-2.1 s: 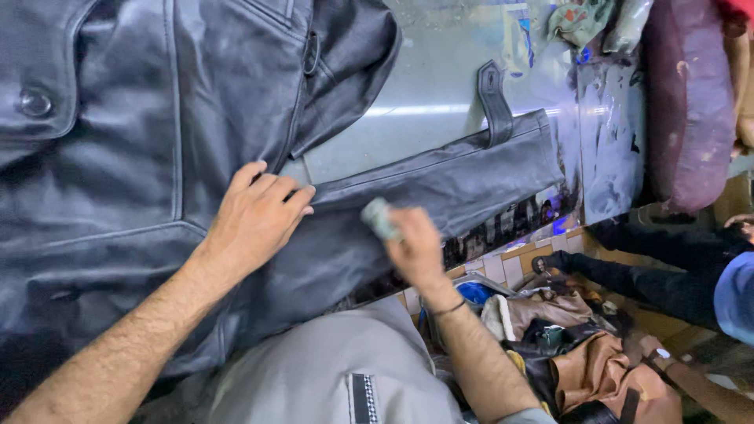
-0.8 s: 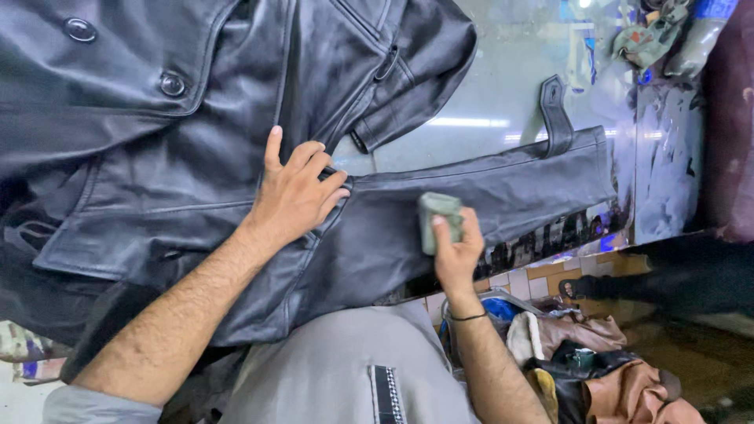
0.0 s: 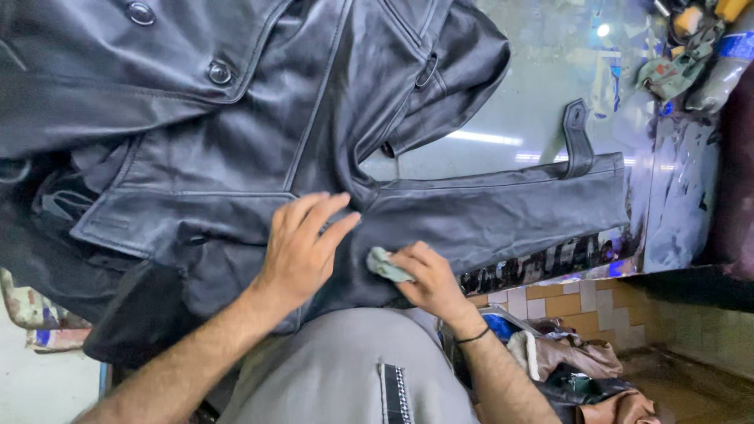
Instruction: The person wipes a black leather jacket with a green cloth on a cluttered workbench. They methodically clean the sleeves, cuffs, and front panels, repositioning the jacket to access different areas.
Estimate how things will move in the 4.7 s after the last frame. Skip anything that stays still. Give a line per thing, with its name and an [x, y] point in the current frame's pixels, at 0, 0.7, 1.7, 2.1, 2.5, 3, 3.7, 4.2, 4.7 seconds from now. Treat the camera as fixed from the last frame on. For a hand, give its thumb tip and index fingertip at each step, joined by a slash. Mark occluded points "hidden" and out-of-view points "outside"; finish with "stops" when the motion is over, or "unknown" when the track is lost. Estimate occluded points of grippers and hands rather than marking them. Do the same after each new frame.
black leather jacket: [295, 130] [287, 151] [303, 153] [287, 150] [284, 146] [283, 141] [358, 161] [451, 157] [448, 127]
folded green cloth: [386, 265] [343, 264] [394, 250] [348, 269] [393, 255] [415, 231] [617, 220] [640, 271] [627, 245]
left hand: [335, 240]/[354, 217] [308, 330]/[304, 266] [308, 330]/[305, 319] [278, 338]/[275, 312] [264, 337]/[264, 311] [257, 336]/[258, 308] [465, 318]/[467, 301] [613, 210]/[618, 186] [605, 215]/[597, 207]
right hand: [401, 274]/[395, 251] [363, 278]/[343, 260] [411, 265]/[389, 248] [372, 272]/[344, 262] [420, 256]/[405, 239] [426, 240]/[419, 222] [625, 219]/[629, 211] [638, 276]/[651, 259] [640, 236]/[626, 222]

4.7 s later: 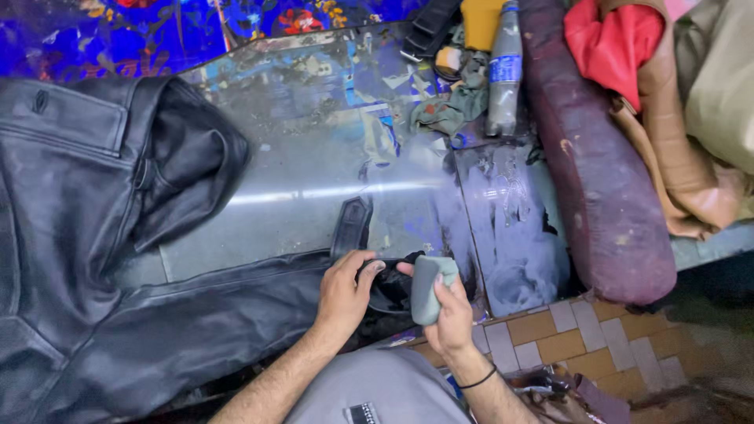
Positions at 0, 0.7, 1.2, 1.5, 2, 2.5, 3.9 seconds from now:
black leather jacket: [71, 247] [19, 258] outside [0, 274] [1, 276] [24, 270] [68, 260]
folded green cloth: [431, 287] [392, 309] [400, 308] [398, 296] [409, 288] stops
left hand: [375, 265]/[373, 257] [346, 329]/[318, 300] [324, 296]/[315, 278] [359, 309]/[345, 295] [334, 298]/[332, 275] [331, 301]/[344, 304] [326, 261]/[370, 263]
right hand: [440, 274]/[427, 261] [396, 292]/[382, 281] [407, 287]/[393, 280] [405, 280]/[388, 275] [410, 276]/[405, 263] [417, 275]/[404, 268] [413, 298]/[409, 282]

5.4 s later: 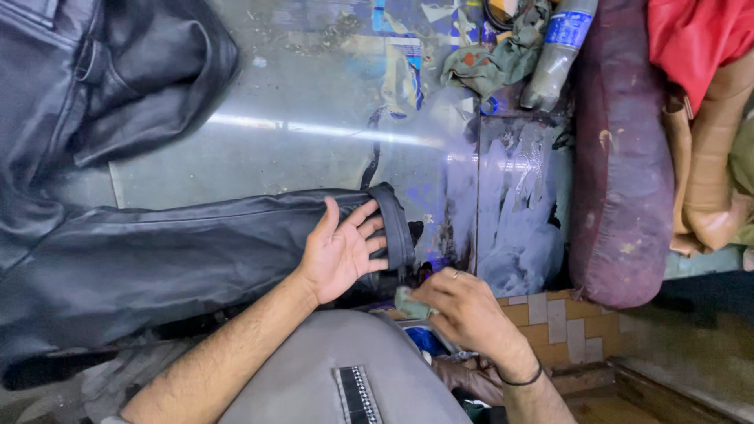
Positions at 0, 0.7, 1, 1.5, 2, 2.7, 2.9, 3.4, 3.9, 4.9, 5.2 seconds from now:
black leather jacket: [41, 165] [91, 151] [78, 148] [70, 142] [61, 147] [53, 160] [50, 171] [39, 194] [41, 203] [41, 205] [7, 212]
folded green cloth: [411, 304] [408, 257] [404, 257] [378, 250] [447, 280] [441, 294] [427, 274] [399, 281] [418, 249] [425, 252] [412, 283]
left hand: [328, 197]/[391, 204] [312, 202]/[351, 182] [307, 203]/[345, 182] [275, 209]/[330, 205] [359, 281]/[377, 260] [375, 289]/[375, 244] [369, 310]/[372, 257] [363, 314]/[366, 259] [349, 272]/[364, 250] [347, 217]/[384, 220] [346, 237]/[384, 238]
right hand: [429, 313]/[410, 291] [405, 267]/[418, 253] [405, 266]/[418, 254] [374, 255]/[382, 233] [457, 276]/[446, 253] [444, 284]/[440, 270] [432, 271]/[431, 261] [403, 274]/[406, 260] [415, 266]/[405, 246] [424, 265]/[404, 257] [420, 293]/[398, 284]

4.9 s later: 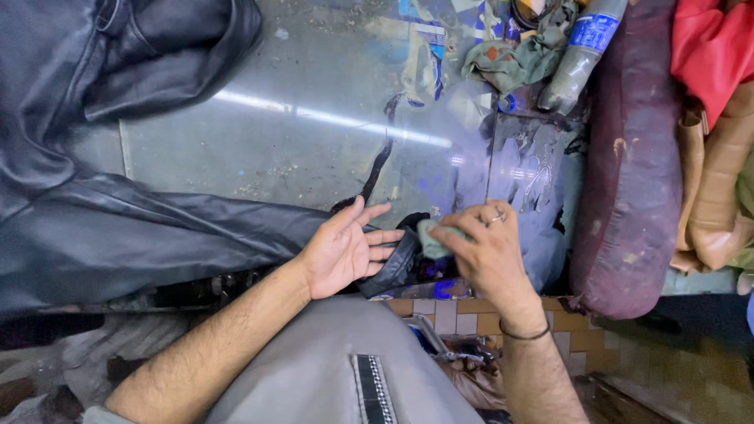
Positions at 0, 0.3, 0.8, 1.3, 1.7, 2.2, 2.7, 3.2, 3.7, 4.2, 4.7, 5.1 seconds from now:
black leather jacket: [41, 153] [4, 159] [19, 126] outside outside [26, 58] [44, 54] [63, 83] [77, 91] [93, 81] [93, 85] [100, 83]
folded green cloth: [436, 238] [420, 269] [481, 263] [416, 254] [422, 271] [408, 273] [421, 274] [466, 252] [464, 252] [473, 247] [509, 229] [492, 240]
left hand: [358, 197]/[393, 205] [355, 218]/[392, 223] [398, 302]/[406, 258] [322, 237]/[341, 185] [364, 254]/[377, 204] [372, 204]/[365, 189] [400, 177]/[409, 157] [464, 168]/[469, 136] [441, 205]/[447, 200] [464, 208]/[466, 195] [444, 235]/[451, 212] [430, 214]/[431, 190]
right hand: [435, 251]/[414, 241] [426, 280]/[405, 269] [484, 258]/[482, 239] [418, 252]/[395, 251] [430, 266]/[401, 265] [418, 276]/[410, 257] [429, 272]/[422, 240] [475, 252]/[460, 232] [476, 248]/[464, 220] [488, 238]/[473, 211] [527, 227]/[514, 215] [495, 239]/[492, 222]

